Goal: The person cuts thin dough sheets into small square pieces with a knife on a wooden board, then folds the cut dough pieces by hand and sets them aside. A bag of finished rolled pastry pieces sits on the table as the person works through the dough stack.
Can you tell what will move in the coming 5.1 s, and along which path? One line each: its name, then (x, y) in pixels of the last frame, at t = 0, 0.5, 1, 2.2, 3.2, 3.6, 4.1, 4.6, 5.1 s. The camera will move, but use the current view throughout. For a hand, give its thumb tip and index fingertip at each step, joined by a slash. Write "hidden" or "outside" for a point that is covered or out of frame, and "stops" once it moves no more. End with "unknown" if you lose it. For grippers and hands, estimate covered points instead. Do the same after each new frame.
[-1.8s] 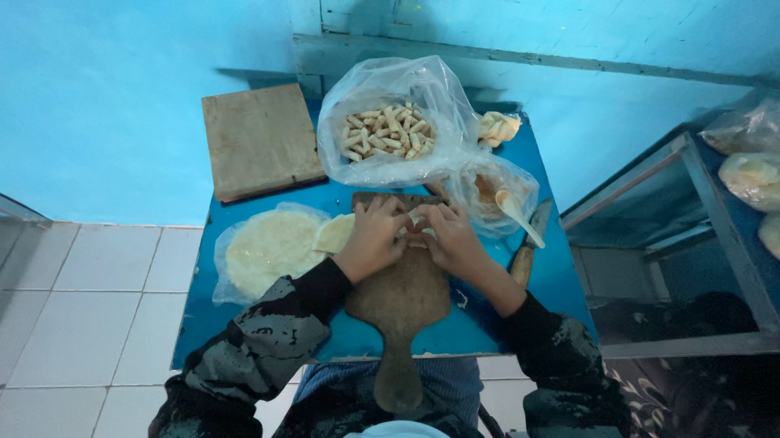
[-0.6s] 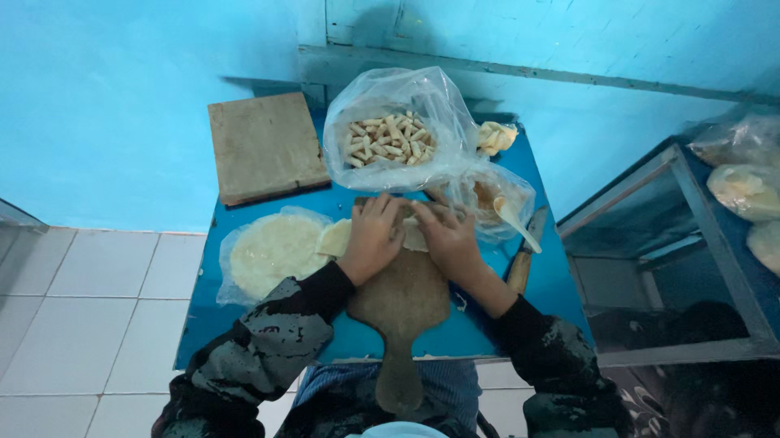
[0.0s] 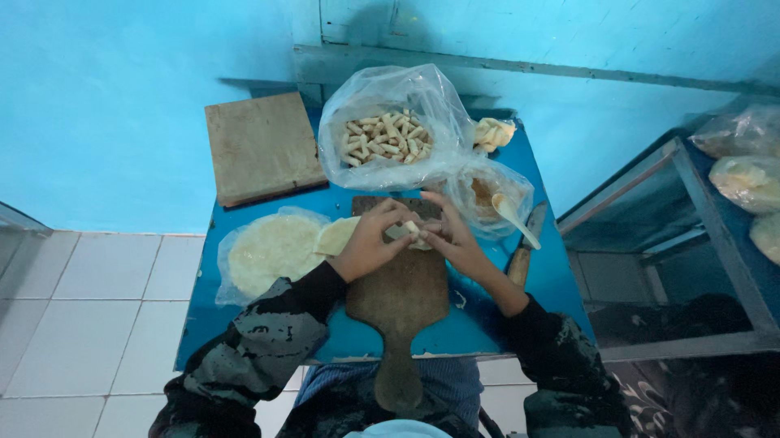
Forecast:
small filled dough wrapper: (412, 227) (416, 236) (396, 120) hidden hidden hidden hidden hidden hidden
white plastic spoon: (514, 219) (514, 219) hidden (524, 193) (515, 191) (444, 225) (437, 227) (518, 203) (492, 200)
left hand: (414, 238)/(416, 220) (415, 239)/(407, 229) (390, 215)/(385, 193) (398, 238)/(392, 226) (394, 234)/(396, 221) (393, 242)/(400, 228) (400, 237)/(403, 229) (409, 244)/(409, 239) (410, 246)/(411, 239)
right hand: (423, 236)/(424, 196) (424, 240)/(434, 200) (471, 200)/(494, 152) (520, 187)/(535, 178) (530, 179)/(546, 171) (455, 222)/(465, 205) (452, 232)/(457, 220) (523, 191)/(539, 175) (521, 191)/(536, 173)

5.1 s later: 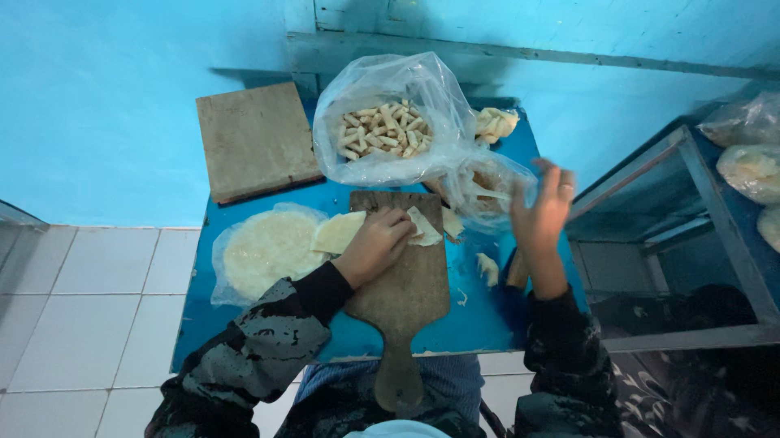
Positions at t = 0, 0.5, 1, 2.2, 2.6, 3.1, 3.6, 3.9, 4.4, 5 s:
small filled dough wrapper: (424, 229) (421, 227) (416, 221) (416, 219) (417, 213) (417, 212) (419, 209) (417, 207) (413, 204) hidden
left hand: (409, 240)/(411, 233) (409, 240)/(412, 233) (409, 236)/(409, 226) (410, 222)/(410, 216) (412, 229)/(410, 225) (413, 221)/(417, 216) (411, 221)/(417, 211) (410, 219)/(414, 204) (404, 207)/(413, 190) (371, 194)/(368, 191)
right hand: (522, 183)/(538, 165) (437, 233)/(442, 209) (423, 233)/(427, 209) (425, 233)/(418, 210) (421, 226)/(429, 199) (430, 225)/(421, 207) (432, 219)/(421, 199) (428, 217)/(418, 196) (432, 219)/(422, 193) (459, 221)/(459, 218)

